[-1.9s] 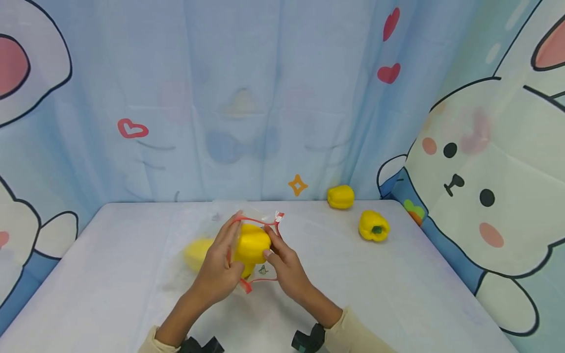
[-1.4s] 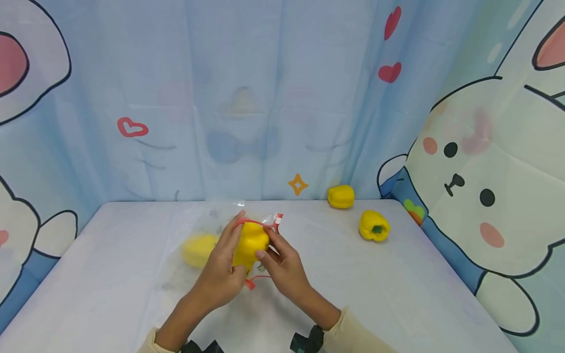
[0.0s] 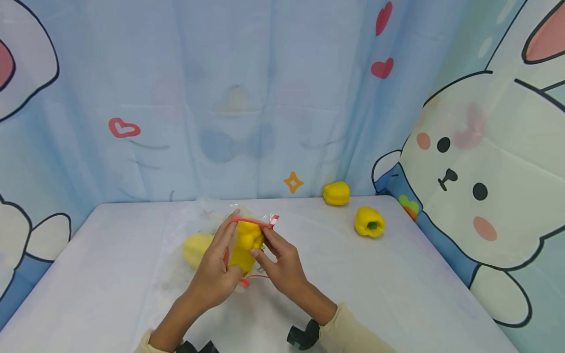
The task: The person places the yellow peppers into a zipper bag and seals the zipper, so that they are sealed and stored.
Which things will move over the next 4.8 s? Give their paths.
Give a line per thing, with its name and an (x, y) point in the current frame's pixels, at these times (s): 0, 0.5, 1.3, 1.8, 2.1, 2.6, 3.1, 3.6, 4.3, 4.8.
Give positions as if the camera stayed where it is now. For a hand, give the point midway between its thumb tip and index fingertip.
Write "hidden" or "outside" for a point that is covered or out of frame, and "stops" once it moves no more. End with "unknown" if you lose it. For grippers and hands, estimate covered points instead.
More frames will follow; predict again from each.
yellow bell pepper: (248, 240) (240, 243) (237, 249) (237, 258) (240, 262) (241, 266) (241, 269) (242, 271) (243, 272) (246, 269)
yellow bell pepper: (369, 223) (369, 223) (369, 223) (369, 223) (369, 223) (369, 223) (369, 223) (367, 221) (368, 221) (354, 220)
yellow bell pepper: (198, 250) (188, 251) (177, 258) (168, 258) (168, 258) (170, 257) (171, 255) (174, 255) (176, 253) (181, 251)
yellow bell pepper: hidden hidden hidden (214, 246) (216, 248) (218, 250) (219, 250) (221, 250) (223, 251) (227, 250)
left hand: (255, 238) (240, 229) (241, 229) (229, 226) (230, 226) (233, 228) (234, 228) (235, 229) (237, 231) (244, 227)
right hand: (273, 237) (269, 243) (261, 251) (262, 252) (277, 243) (318, 213) (353, 202) (386, 202) (388, 213) (373, 211)

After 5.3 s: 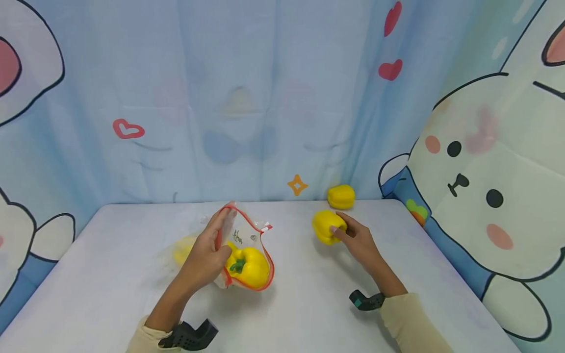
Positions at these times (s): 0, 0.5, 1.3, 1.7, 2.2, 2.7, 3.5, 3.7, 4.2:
clear zipper bag with red seal: (220, 249) (223, 248) (226, 252) (223, 253) (218, 251) (215, 250) (208, 243) (212, 244) (213, 244)
yellow bell pepper: (250, 268) (254, 265) (257, 279) (257, 281) (257, 278) (254, 276) (248, 270) (251, 265) (251, 263)
yellow bell pepper: (328, 227) (303, 229) (272, 256) (265, 257) (258, 250) (252, 249) (248, 245) (245, 242) (243, 240)
left hand: (247, 224) (252, 221) (258, 226) (261, 229) (260, 230) (256, 228) stops
right hand: (348, 217) (326, 220) (296, 241) (288, 242) (282, 236) (275, 236) (266, 236) (265, 237) (262, 238)

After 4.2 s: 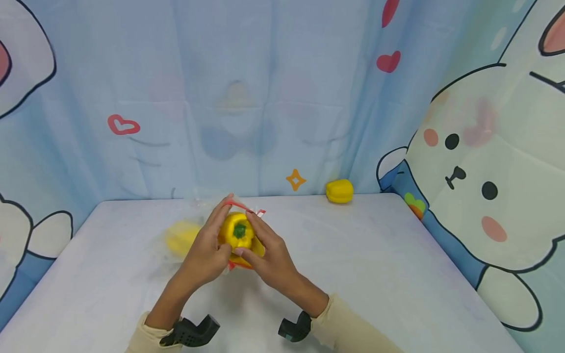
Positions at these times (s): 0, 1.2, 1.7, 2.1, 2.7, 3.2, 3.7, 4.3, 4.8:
clear zipper bag with red seal: (210, 236) (214, 234) (219, 237) (223, 239) (220, 243) (225, 248) (222, 248) stops
yellow bell pepper: (248, 255) (248, 249) (248, 251) (248, 255) (245, 261) (245, 268) stops
yellow bell pepper: (237, 231) (238, 224) (234, 224) (228, 225) (227, 228) (230, 232) stops
left hand: (249, 221) (255, 221) (245, 217) (237, 214) stops
right hand: (258, 230) (258, 224) (260, 225) (275, 218) (308, 204) (342, 194) (364, 184) (366, 188) (360, 189)

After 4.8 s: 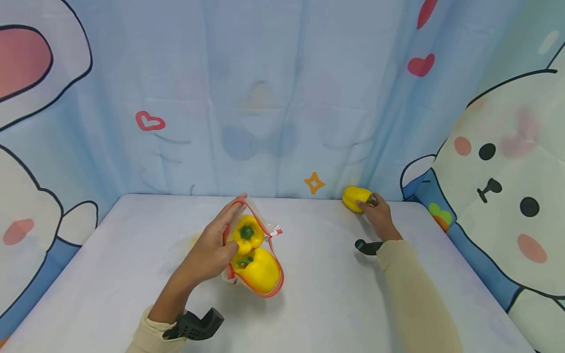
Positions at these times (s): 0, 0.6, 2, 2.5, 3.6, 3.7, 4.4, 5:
clear zipper bag with red seal: (238, 249) (234, 245) (235, 243) (236, 243) (232, 246) (232, 245) (214, 239) (205, 232)
yellow bell pepper: (247, 233) (243, 230) (246, 228) (246, 229) (244, 228) (244, 228) (230, 217) (229, 212)
yellow bell pepper: (358, 199) (355, 203) (321, 210) (308, 216) (267, 246) (266, 246) (258, 246) (254, 241)
yellow bell pepper: (193, 242) (191, 243) (193, 246) (193, 246) (193, 247) (192, 247) (188, 241) (180, 233)
right hand: (381, 195) (378, 199) (345, 205) (334, 213) (298, 241) (296, 240) (282, 242) (272, 241)

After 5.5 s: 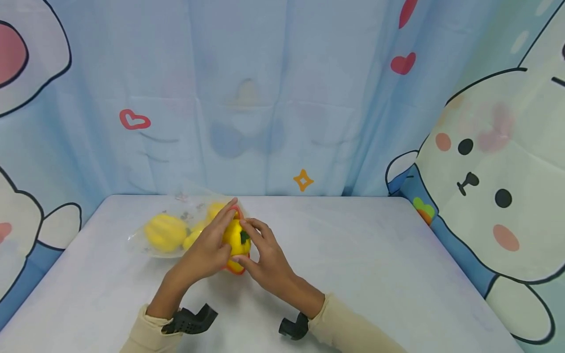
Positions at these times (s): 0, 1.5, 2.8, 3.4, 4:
clear zipper bag with red seal: (192, 231) (189, 234) (206, 241) (209, 238) (226, 229)
yellow bell pepper: (237, 266) (230, 260) (231, 263) (231, 258) (237, 237)
yellow bell pepper: (217, 213) hidden hidden (240, 233) (253, 224)
yellow bell pepper: (237, 238) (226, 229) (230, 231) (224, 227) (230, 206)
yellow bell pepper: (165, 232) (160, 238) (177, 228) (175, 228) hidden
yellow bell pepper: (194, 240) (187, 237) (206, 254) (210, 249) (209, 230)
left hand: (250, 223) (240, 218) (243, 242) (227, 241) (226, 219)
right hand: (254, 237) (247, 228) (270, 230) (275, 226) (292, 209)

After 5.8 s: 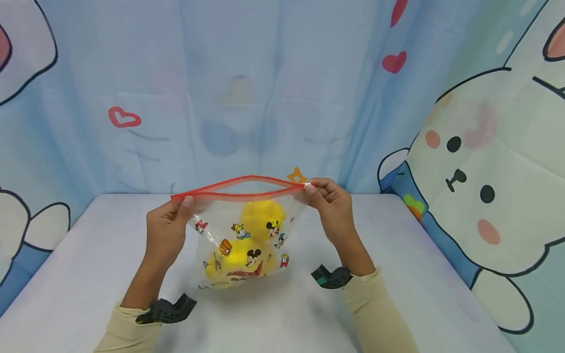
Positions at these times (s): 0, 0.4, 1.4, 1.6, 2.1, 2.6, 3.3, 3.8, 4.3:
yellow bell pepper: (240, 255) (243, 258) (236, 256) (236, 257) (235, 259) (249, 273) (243, 265) stops
yellow bell pepper: (263, 219) (270, 221) (267, 224) (268, 228) (267, 231) (277, 232) (277, 238) stops
left hand: (216, 200) (218, 200) (208, 198) (204, 194) (220, 183) (307, 201) (312, 194) (310, 196) (307, 197)
right hand: (321, 187) (323, 186) (310, 196) (309, 198) (308, 198) (308, 198) (306, 200) stops

